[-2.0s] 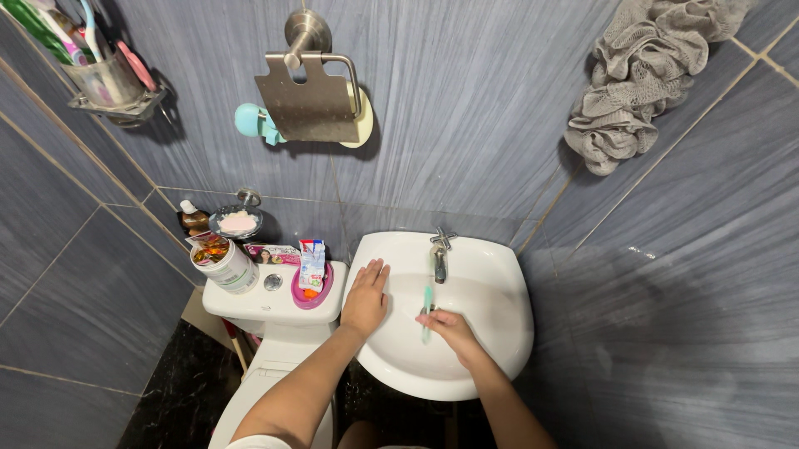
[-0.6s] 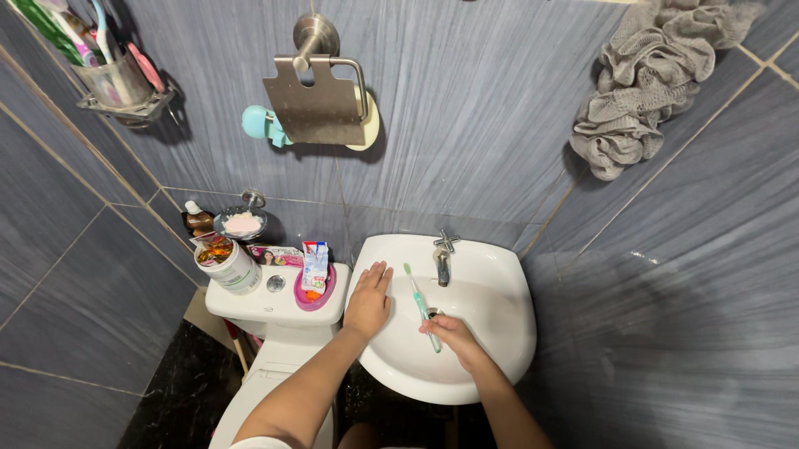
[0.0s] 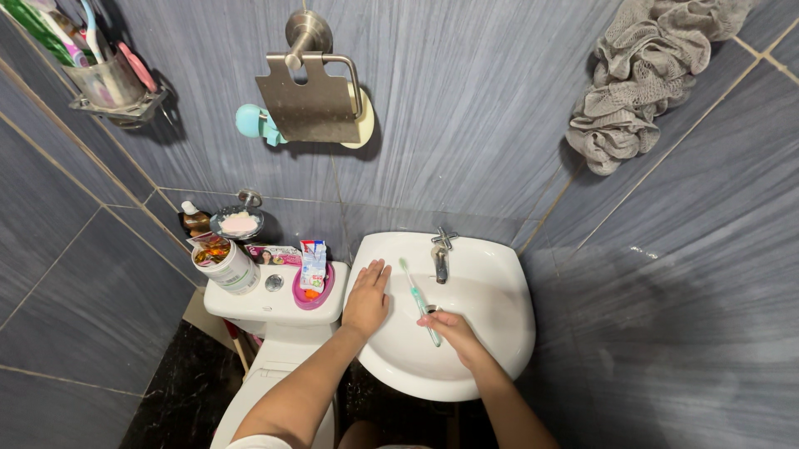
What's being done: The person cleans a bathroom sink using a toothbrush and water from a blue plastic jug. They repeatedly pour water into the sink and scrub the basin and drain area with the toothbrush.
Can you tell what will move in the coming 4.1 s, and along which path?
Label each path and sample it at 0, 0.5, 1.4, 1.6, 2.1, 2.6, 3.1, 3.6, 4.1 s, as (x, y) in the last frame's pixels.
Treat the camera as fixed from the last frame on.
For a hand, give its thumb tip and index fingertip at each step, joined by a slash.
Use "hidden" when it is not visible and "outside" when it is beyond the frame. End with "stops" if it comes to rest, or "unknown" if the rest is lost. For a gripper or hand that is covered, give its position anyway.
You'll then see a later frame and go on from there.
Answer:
mint green toothbrush: (419, 302) (431, 305) (426, 312) (438, 294) (426, 301) (426, 305) (428, 303) (429, 302) (436, 314)
right hand: (425, 321)/(418, 325) (425, 323)/(420, 323) (427, 330)/(423, 335) (441, 314)/(432, 322) (433, 321)/(428, 328) (429, 319)/(420, 327) (427, 322)/(418, 328) (425, 322)/(416, 326) (420, 329)/(413, 329)

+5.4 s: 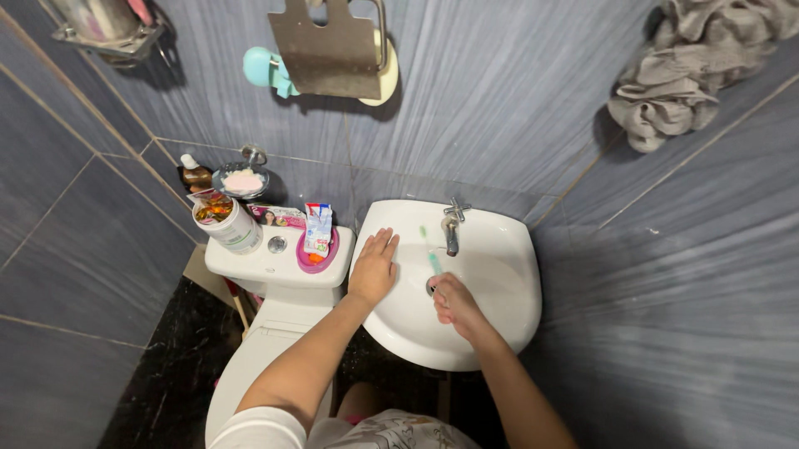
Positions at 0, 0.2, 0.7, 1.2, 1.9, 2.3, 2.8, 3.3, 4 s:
mint green toothbrush: (436, 264) (438, 259) (409, 250) (432, 243) (428, 259) (433, 263) (439, 265) (428, 276) (423, 261)
left hand: (390, 264)/(395, 237) (391, 264)/(394, 237) (390, 261)/(391, 231) (384, 257)/(381, 221) (384, 265)/(385, 231) (383, 266)/(386, 233) (383, 265)/(385, 233) (385, 265)/(389, 238) (385, 264)/(385, 228)
right hand: (444, 285)/(439, 284) (432, 271)/(432, 272) (417, 264)/(419, 272) (433, 257)/(428, 268) (426, 273)/(423, 285) (431, 280)/(427, 296) (443, 278)/(438, 301) (446, 284)/(442, 308) (432, 270)/(431, 293)

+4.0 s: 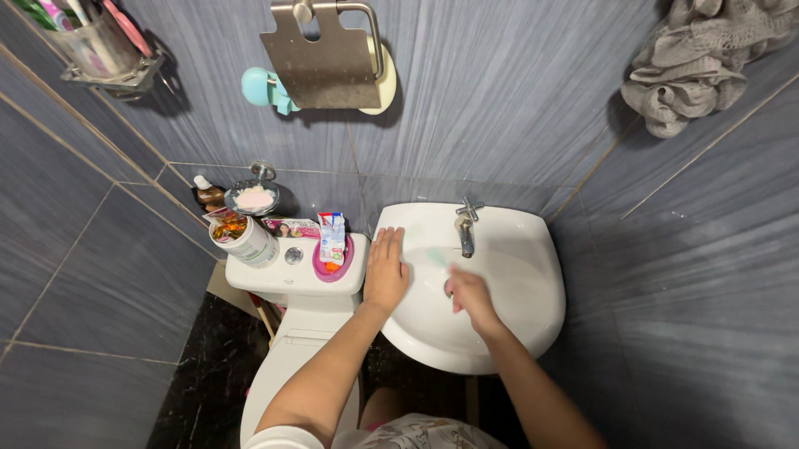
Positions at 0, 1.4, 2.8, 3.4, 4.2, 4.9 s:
mint green toothbrush: (439, 259) (434, 250) (471, 266) (507, 265) (505, 271) (487, 277)
right hand: (449, 268)/(449, 291) (438, 269)/(437, 284) (476, 280)/(471, 296) (486, 276)/(478, 292) (495, 296)/(489, 293) (483, 301)/(476, 302)

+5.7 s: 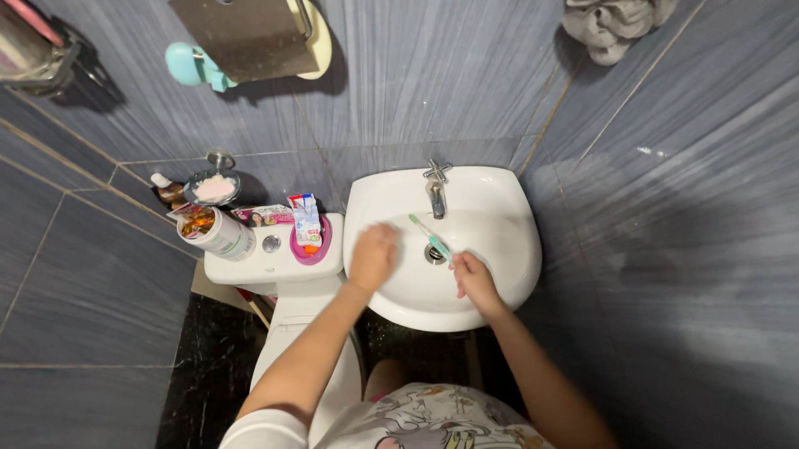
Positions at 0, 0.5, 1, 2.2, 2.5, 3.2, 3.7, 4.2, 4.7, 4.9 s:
mint green toothbrush: (438, 244) (358, 230) (387, 238) (411, 240) (408, 244) (408, 232) (416, 239) (409, 231) (416, 237) (399, 231)
left hand: (394, 250)/(401, 235) (369, 244)/(378, 248) (375, 242)/(385, 253) (393, 240)/(397, 251) (407, 246)/(397, 252) (401, 240)/(405, 250) (406, 244)/(410, 250) (401, 241)/(405, 251) (405, 246)/(409, 253) (394, 237)/(400, 247)
right hand: (455, 261)/(451, 274) (442, 275)/(442, 272) (441, 271)/(438, 271) stops

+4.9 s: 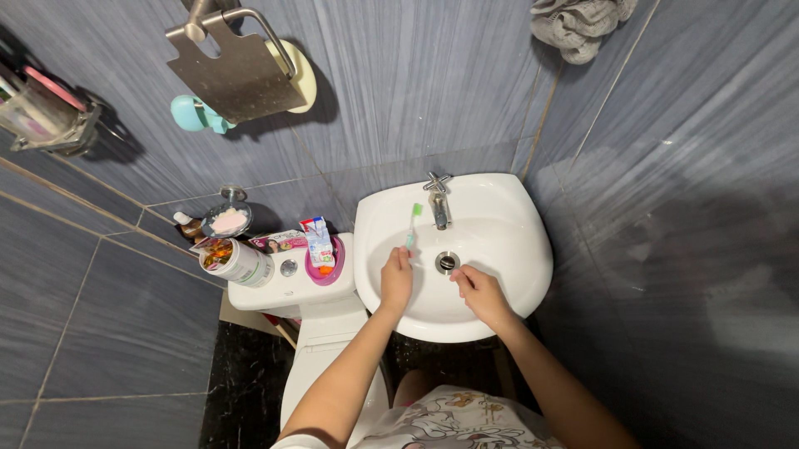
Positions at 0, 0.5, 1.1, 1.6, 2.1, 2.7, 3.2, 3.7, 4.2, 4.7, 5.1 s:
mint green toothbrush: (409, 241) (400, 240) (418, 254) (407, 251) (392, 248) (431, 254) (407, 252) (427, 264) (393, 293) (393, 315) (371, 299)
left hand: (404, 248)/(411, 257) (399, 247)/(399, 253) (411, 260)/(418, 266) (411, 258)/(417, 259) (400, 252)/(411, 253) (431, 262)/(438, 262) (413, 256)/(423, 258) (418, 270)/(417, 265) (387, 301)/(392, 300) (371, 325)/(380, 317) (358, 309)/(363, 305)
right hand: (455, 274)/(452, 282) (457, 276)/(452, 285) (458, 277)/(453, 286) (458, 277)/(453, 283) (461, 274)/(454, 280) (469, 272)/(464, 281) (469, 270)/(469, 275) (461, 272)/(463, 279) (463, 276)/(463, 282) stops

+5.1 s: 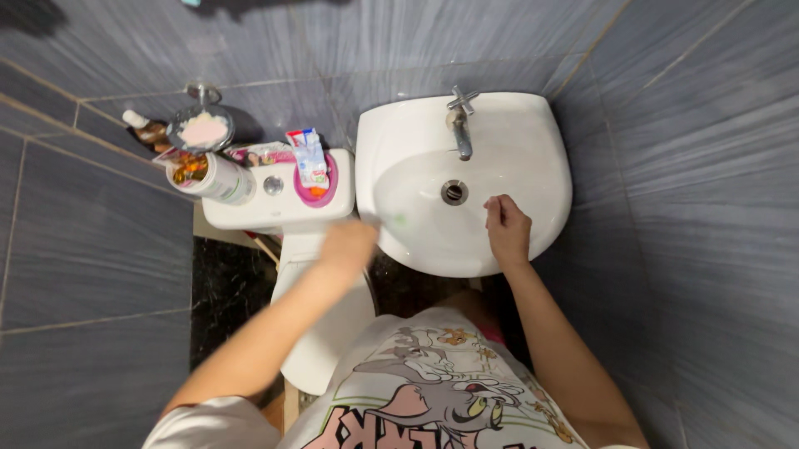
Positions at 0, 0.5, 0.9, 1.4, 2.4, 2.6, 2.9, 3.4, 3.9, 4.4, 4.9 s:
mint green toothbrush: (381, 223) (353, 220) (385, 240) (434, 233) (419, 236) (395, 222) (410, 235) (410, 225) (393, 207) (402, 228) (394, 224)
left hand: (368, 233)/(372, 230) (343, 242)/(351, 227) (371, 249)/(376, 245) (436, 236)/(426, 245) (410, 252)/(424, 240) (390, 249)/(397, 235) (399, 259)/(412, 243) (397, 249)/(400, 240) (385, 226)/(388, 218) (387, 243)/(395, 238) (394, 240)/(400, 236)
right hand: (492, 201)/(486, 210) (491, 202)/(486, 211) (490, 200)/(484, 209) (433, 251)/(434, 234) (477, 223)/(478, 222) (478, 222)/(479, 221) (481, 222)/(481, 220) stops

